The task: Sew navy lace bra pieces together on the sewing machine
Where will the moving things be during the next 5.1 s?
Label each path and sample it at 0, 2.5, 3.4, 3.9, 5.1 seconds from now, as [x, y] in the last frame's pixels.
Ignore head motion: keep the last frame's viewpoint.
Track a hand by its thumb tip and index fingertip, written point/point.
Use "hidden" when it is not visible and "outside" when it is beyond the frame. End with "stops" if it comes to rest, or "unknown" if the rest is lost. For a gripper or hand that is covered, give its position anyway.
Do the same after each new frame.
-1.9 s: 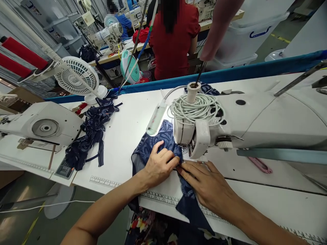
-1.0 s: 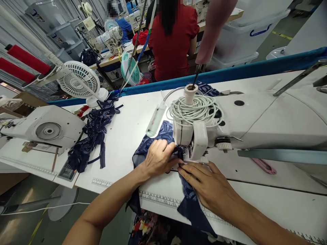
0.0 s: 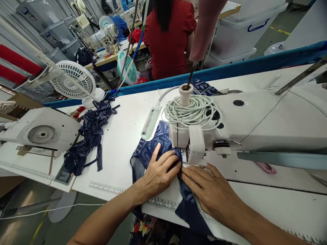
navy lace bra: [163, 148] [158, 145] [165, 149] [163, 148] [161, 146]
left hand: [173, 167]/[182, 163] [159, 155]/[168, 155] [169, 163]/[179, 161] [171, 158]/[175, 160] [173, 165]/[178, 164]

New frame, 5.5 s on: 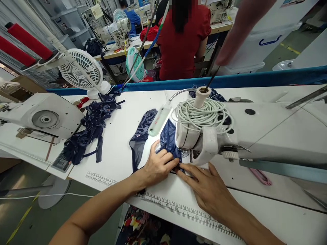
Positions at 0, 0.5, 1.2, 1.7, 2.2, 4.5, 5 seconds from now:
right hand: [196, 179]/[178, 172] [192, 181]/[177, 173] [194, 174]/[178, 164] [194, 173]/[180, 167] [195, 166]/[181, 159] unknown

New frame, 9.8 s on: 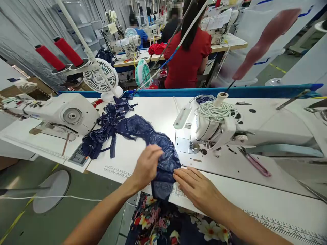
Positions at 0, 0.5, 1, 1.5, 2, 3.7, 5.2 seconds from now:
navy lace bra: [156, 146] [157, 143] [165, 137] [170, 140] [169, 139] [165, 143] [203, 205]
left hand: [159, 159]/[163, 151] [187, 171]/[182, 149] [196, 161]/[190, 139] [185, 160]/[190, 155] [183, 158]/[191, 153] [159, 148]/[151, 148] [193, 183]/[192, 181]

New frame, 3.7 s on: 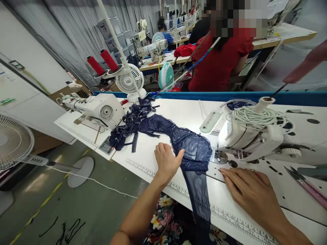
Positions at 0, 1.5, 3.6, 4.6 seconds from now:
navy lace bra: [186, 146] [230, 220] [240, 228] [239, 227]
scissors with red and yellow handles: outside outside [289, 230] hidden
left hand: [180, 150]/[171, 149] [218, 192]/[217, 191] [239, 202]/[235, 198] [238, 204]/[237, 202]
right hand: [234, 175]/[222, 174] [237, 206]/[226, 188] [295, 234]/[292, 223] unknown

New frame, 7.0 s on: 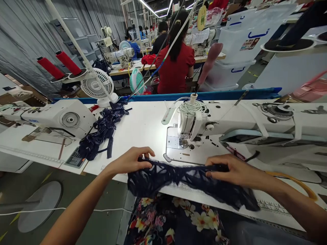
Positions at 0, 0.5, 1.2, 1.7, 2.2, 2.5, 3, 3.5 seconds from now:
navy lace bra: [186, 177] [184, 173] [189, 159] [188, 159] [187, 161] [189, 163] [188, 161] [186, 161]
left hand: [154, 166]/[155, 160] [151, 156]/[152, 156] [166, 183]/[167, 171] [185, 183]/[183, 164] [192, 188]/[189, 165] [195, 193]/[190, 166] [195, 190]/[191, 166] [183, 166]/[184, 157]

